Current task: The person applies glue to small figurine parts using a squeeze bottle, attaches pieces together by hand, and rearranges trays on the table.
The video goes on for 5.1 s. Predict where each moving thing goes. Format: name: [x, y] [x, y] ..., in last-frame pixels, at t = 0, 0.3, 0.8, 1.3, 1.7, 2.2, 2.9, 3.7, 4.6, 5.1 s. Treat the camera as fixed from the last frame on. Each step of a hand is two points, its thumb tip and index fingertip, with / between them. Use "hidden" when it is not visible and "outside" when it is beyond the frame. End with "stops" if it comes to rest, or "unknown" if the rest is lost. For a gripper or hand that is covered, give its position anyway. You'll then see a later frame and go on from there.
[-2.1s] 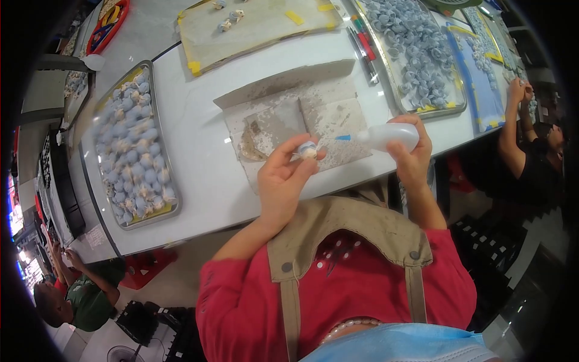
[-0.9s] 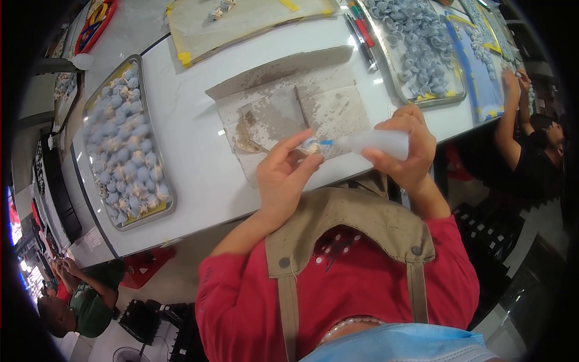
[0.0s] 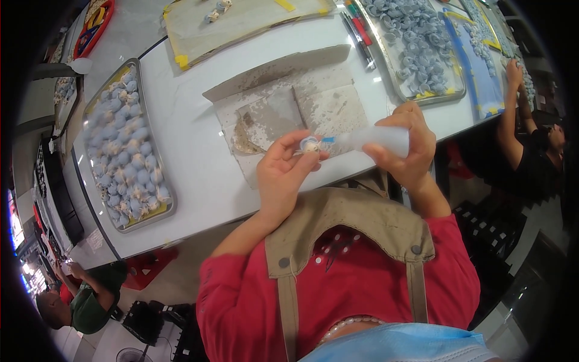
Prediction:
white squeeze glue bottle with blue tip: [376, 140] [374, 140] [344, 111] [344, 104] stops
small blue and cream figurine: [310, 146] [308, 146] [318, 164] [333, 155] [319, 156] [321, 155] [326, 155] [324, 147] [325, 153] [333, 165]
small pale blue shell piece: hidden hidden hidden hidden hidden [403, 78] [403, 68] [328, 144] [327, 151] [334, 164]
left hand: [314, 153]/[307, 133] [311, 154]/[305, 132] [314, 173]/[316, 146] [333, 165]/[332, 138] [320, 163]/[319, 140] [320, 161]/[320, 139] [324, 162]/[324, 139] [329, 159]/[324, 128] [328, 162]/[325, 136] [333, 174]/[336, 151]
right hand: [363, 144]/[382, 125] [362, 145]/[381, 127] [354, 101]/[355, 96] [414, 80]/[413, 67] [403, 84]/[399, 73] [406, 85]/[402, 72] [408, 79]/[407, 65] [342, 156]/[341, 140] [346, 149]/[344, 132] [340, 174]/[323, 145]

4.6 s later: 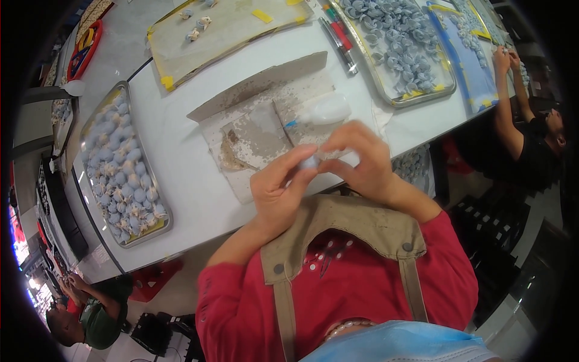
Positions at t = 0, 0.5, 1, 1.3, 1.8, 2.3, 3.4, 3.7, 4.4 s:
white squeeze glue bottle with blue tip: [325, 111] [325, 111] [325, 111] [325, 111] [323, 112] [331, 121] [361, 163] stops
small blue and cream figurine: [308, 164] [316, 176] [314, 178] [146, 174] hidden hidden hidden hidden hidden
small blue and cream figurine: [193, 36] [193, 36] [193, 36] [193, 36] [203, 66] [221, 110] [299, 172] stops
small pale blue shell piece: [310, 162] [317, 175] [315, 177] [147, 173] hidden hidden hidden hidden hidden
left hand: [313, 173]/[308, 147] [317, 184]/[319, 162] [315, 190]/[315, 166] [157, 176]/[140, 170] [196, 35]/[190, 25] [206, 110]/[214, 96] [309, 180]/[300, 157] [310, 181]/[300, 156] [304, 178]/[296, 158]
right hand: [330, 159]/[326, 142] [324, 184]/[305, 157] [319, 184]/[304, 161] [325, 157]/[314, 127] [335, 119]/[333, 97] [340, 127]/[339, 104] [353, 171]/[367, 147] [349, 173]/[364, 149] [352, 167]/[368, 148]

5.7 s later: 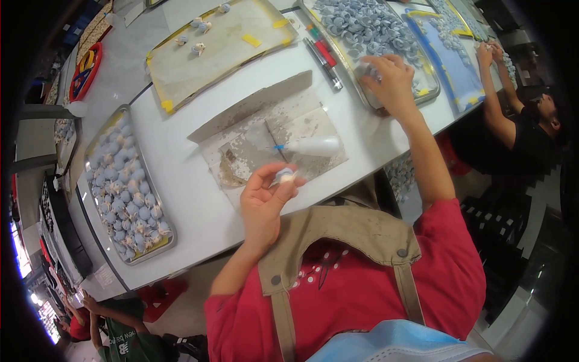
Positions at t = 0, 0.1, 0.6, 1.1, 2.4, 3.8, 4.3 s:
white squeeze glue bottle with blue tip: [315, 146] [315, 146] [315, 146] [315, 146] [315, 146] [312, 148] [329, 138]
small blue and cream figurine: [286, 176] [291, 175] [292, 174] [292, 174] [302, 189] hidden hidden
small blue and cream figurine: [198, 49] [198, 49] [198, 49] [198, 49] [198, 49] hidden [211, 100]
small pale blue shell piece: hidden [366, 70] [338, 108] [293, 169] [303, 188] hidden hidden
left hand: [290, 184]/[283, 165] [294, 180]/[288, 162] [309, 186]/[300, 154] [298, 183]/[291, 155] [298, 196]/[297, 180] [203, 43]/[192, 39] [211, 97]/[207, 84]
right hand: [368, 74]/[369, 65] [365, 75]/[363, 63] [326, 175]/[297, 175] [312, 180]/[307, 169] [306, 197]/[291, 171] [322, 148]/[324, 121] [330, 153]/[332, 135]

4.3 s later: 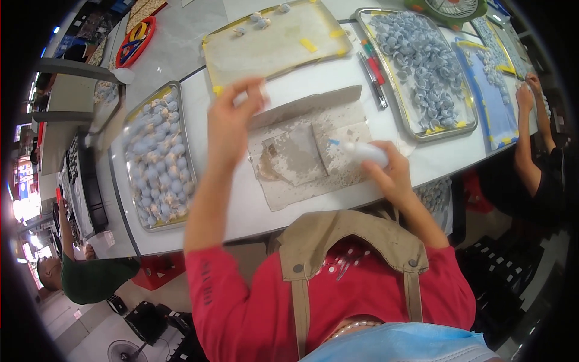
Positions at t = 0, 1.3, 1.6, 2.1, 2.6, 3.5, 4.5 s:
white squeeze glue bottle with blue tip: [365, 152] [375, 186] [374, 186] [361, 145] [352, 146] stops
small blue and cream figurine: [261, 96] [321, 185] [323, 185] [319, 183] [326, 183] [329, 180] [328, 186]
left hand: [261, 94]/[259, 80] [325, 195]/[320, 173] [326, 193]/[320, 173] [321, 192]/[315, 171] [327, 194]/[324, 171] [330, 188]/[331, 168] [330, 195]/[329, 173]
right hand: [363, 166]/[367, 150] [365, 191]/[383, 175] [366, 189]/[384, 175] [360, 147]/[368, 139] [404, 72]/[406, 67] [420, 88]/[420, 80] [344, 191]/[343, 185]

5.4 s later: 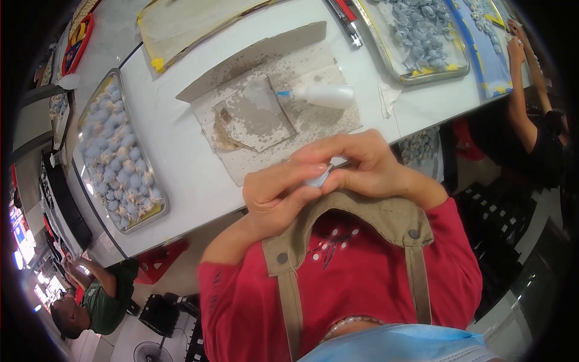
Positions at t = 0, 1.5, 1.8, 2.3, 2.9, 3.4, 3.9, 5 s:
white squeeze glue bottle with blue tip: [326, 96] [325, 99] [349, 101] [360, 142] [361, 140] [358, 138] [336, 104] [327, 105]
small blue and cream figurine: hidden outside [258, 128] [288, 149] [287, 149] [285, 148] [281, 150] [295, 139]
left hand: [316, 188]/[318, 167] [175, 4]/outside [266, 139]/[259, 109] [301, 159]/[290, 132] [299, 158]/[288, 133] [295, 157]/[283, 134] [289, 166]/[273, 144] [296, 153]/[290, 126]
right hand: [322, 186]/[306, 157] [335, 112]/[337, 87] [344, 109]/[349, 93] [347, 151]/[368, 127] [348, 147]/[368, 127] [351, 142]/[367, 122] [352, 93]/[356, 86] [353, 96]/[360, 78]

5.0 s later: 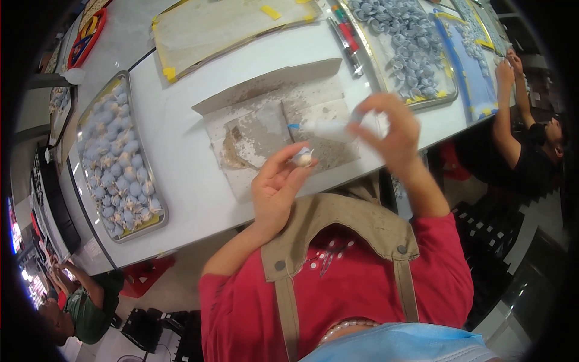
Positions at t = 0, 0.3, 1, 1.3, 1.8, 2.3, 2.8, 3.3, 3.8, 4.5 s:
white squeeze glue bottle with blue tip: [333, 130] [333, 130] [333, 130] [333, 130] [333, 130] [333, 130] [333, 130] [333, 130] [329, 117] [329, 121]
small blue and cream figurine: [304, 157] [305, 163] [309, 162] [310, 169] [323, 185] [320, 183] [317, 179] [114, 125] hidden hidden
small pale blue shell piece: [356, 118] [306, 158] [310, 159] [311, 167] [324, 185] [320, 182] [318, 178] [114, 123] hidden hidden
left hand: [302, 171]/[297, 146] [302, 170]/[306, 146] [309, 173]/[306, 145] [309, 177]/[307, 153] [318, 193]/[323, 175] [317, 196]/[318, 175] [317, 191]/[316, 171] [124, 125]/[115, 117] outside [228, 5]/outside
right hand: [355, 120]/[363, 104] [312, 173]/[315, 156] [324, 170]/[325, 163] [325, 172]/[324, 151] [328, 194]/[311, 165] [331, 189]/[306, 165] [330, 182]/[306, 162] [349, 140]/[341, 114] [350, 112]/[348, 106] [347, 112]/[343, 105]

